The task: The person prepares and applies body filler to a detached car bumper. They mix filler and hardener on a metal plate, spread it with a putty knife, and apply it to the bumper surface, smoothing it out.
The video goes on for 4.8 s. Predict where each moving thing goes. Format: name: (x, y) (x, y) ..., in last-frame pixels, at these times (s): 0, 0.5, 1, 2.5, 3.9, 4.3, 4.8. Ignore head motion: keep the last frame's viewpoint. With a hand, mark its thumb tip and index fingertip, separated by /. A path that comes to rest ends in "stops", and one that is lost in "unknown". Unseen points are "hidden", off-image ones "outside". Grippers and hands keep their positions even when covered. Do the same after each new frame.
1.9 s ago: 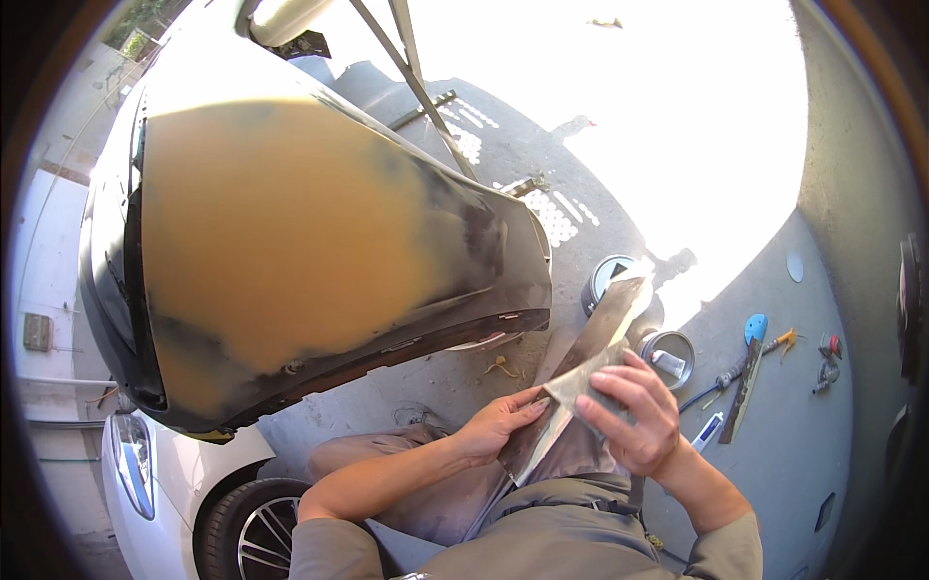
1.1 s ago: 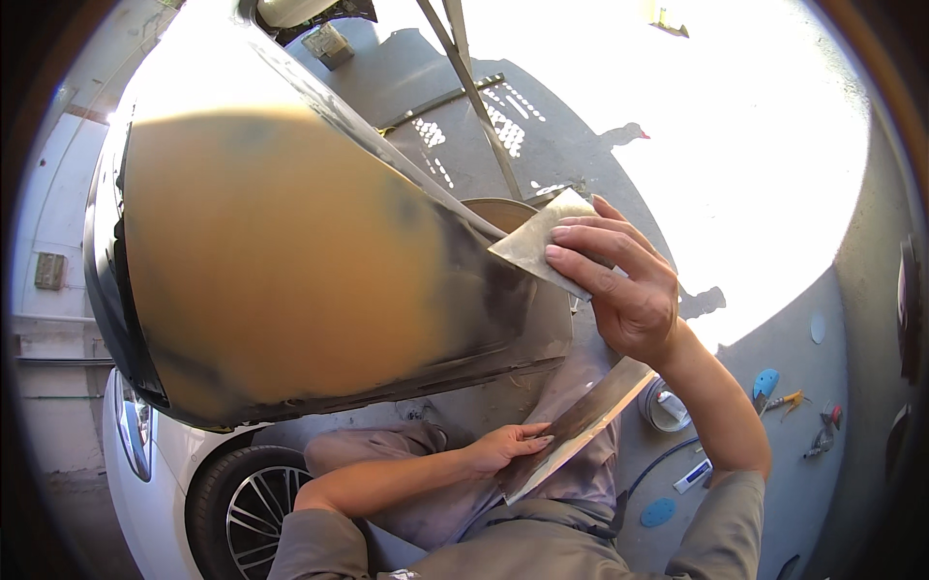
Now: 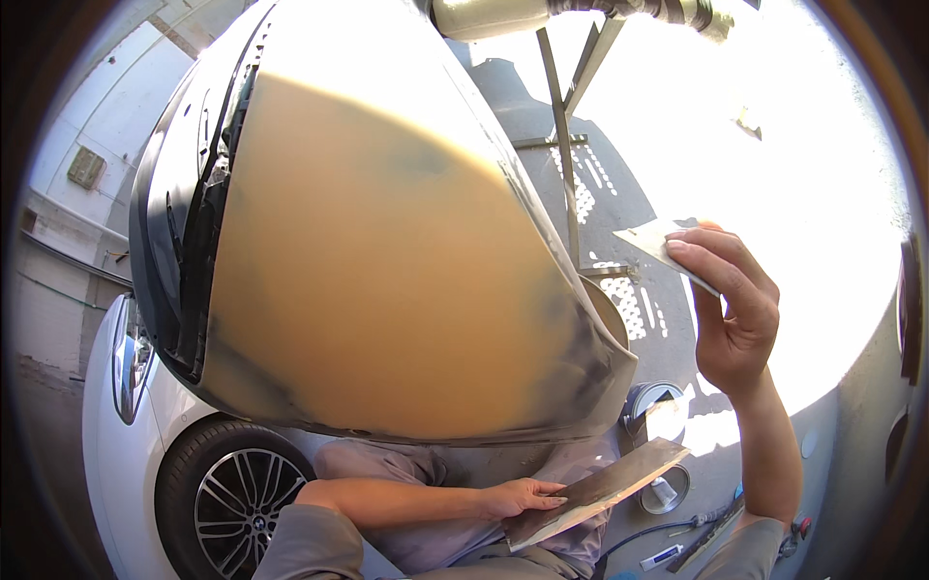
long rectangular metal plate: (601, 490) (616, 478) (596, 493) outside (527, 521) (528, 519) (522, 527)
small square putty spreader: (668, 246) (740, 431) (657, 514) outside (273, 341) (266, 321) (319, 347)
left hand: (563, 502)/(576, 495) (564, 502)/(588, 485) (550, 527)/(570, 498) outside (491, 518)/(509, 496) (489, 520)/(505, 499) (479, 528)/(500, 503)
right hand: (694, 274)/(670, 248) (759, 420)/(772, 382) (665, 511)/(679, 479) outside/(734, 556) (320, 398)/(278, 382) (315, 375)/(268, 356) (344, 394)/(299, 381)

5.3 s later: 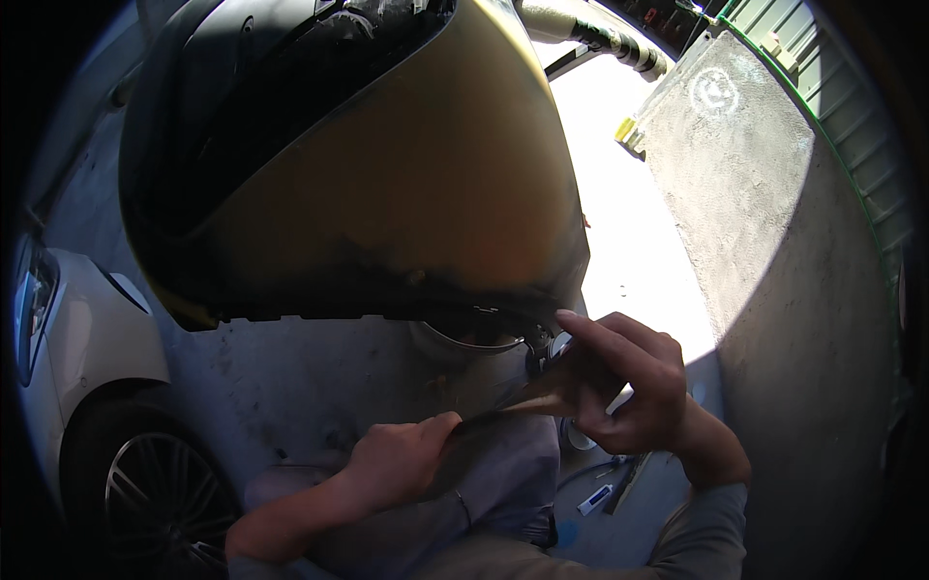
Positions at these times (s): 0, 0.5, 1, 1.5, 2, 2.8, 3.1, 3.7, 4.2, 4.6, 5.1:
long rectangular metal plate: (508, 407) (458, 259) (395, 175) (453, 246) (393, 176) (457, 272) (384, 181) (422, 222) (465, 281) (389, 169) (404, 172)
small square putty spreader: (563, 386) (525, 331) hidden hidden hidden hidden hidden hidden hidden hidden hidden
left hand: (448, 448)/(449, 423) (357, 346)/(384, 284) (316, 281)/(333, 199) (358, 354)/(368, 279) (308, 271)/(318, 196) (369, 364)/(379, 305) (309, 287)/(315, 211) (349, 312)/(362, 245) (379, 369)/(395, 309) (315, 274)/(331, 189) (333, 272)/(340, 207)
right hand: (569, 383)/(549, 328) (507, 303)/(500, 210) (470, 204)/(434, 116) (500, 268)/(470, 191) (466, 190)/(413, 113) (498, 287)/(470, 224) (468, 184)/(416, 119) (475, 232)/(453, 168) (496, 298)/(484, 236) (492, 160)/(434, 100) (485, 181)/(451, 117)

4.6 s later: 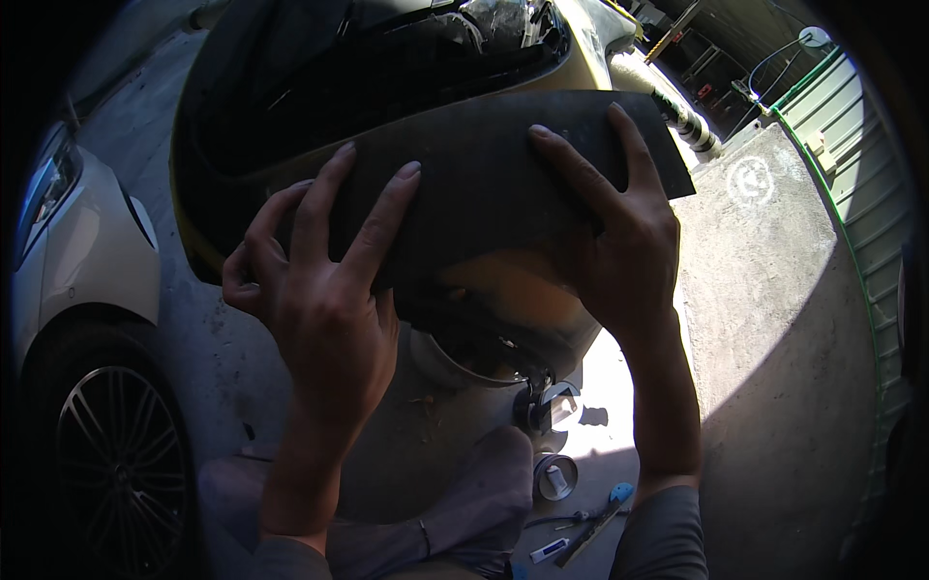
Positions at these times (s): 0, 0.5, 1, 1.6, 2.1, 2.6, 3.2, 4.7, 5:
long rectangular metal plate: (472, 181) (482, 189) (506, 309) (481, 175) (482, 192) (503, 312) (463, 185) (599, 417) (603, 459)
small square putty spreader: hidden hidden (548, 370) hidden hidden (544, 374) hidden (627, 469) (725, 511)
left hand: (359, 262)/(411, 182) (379, 266)/(410, 203) (404, 373)/(442, 323) (371, 247)/(410, 175) (373, 266)/(417, 199) (404, 370)/(448, 318) (354, 264)/(397, 190) (509, 452)/(550, 426) (543, 503)/(546, 467)
right hand: (564, 203)/(537, 130) (550, 221)/(543, 151) (529, 339)/(540, 282) (543, 206)/(544, 127) (556, 215)/(549, 151) (559, 327)/(549, 276) (567, 210)/(539, 138) (638, 451)/(641, 414) (730, 474)/(712, 475)

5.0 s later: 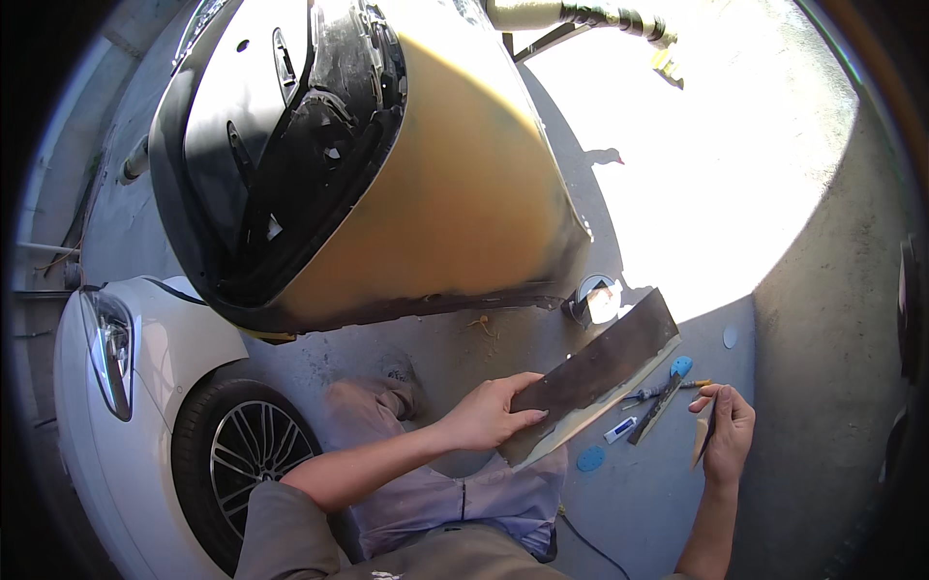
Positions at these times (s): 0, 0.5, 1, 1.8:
long rectangular metal plate: (592, 377) (715, 488) (420, 416) outside
small square putty spreader: (705, 431) outside (795, 505) (349, 101)
left hand: (541, 419)/(549, 386) outside/(618, 516) (175, 573)/(288, 417) outside
right hand: (711, 395)/(697, 392) outside (806, 522)/(847, 423) (412, 90)/(470, 42)

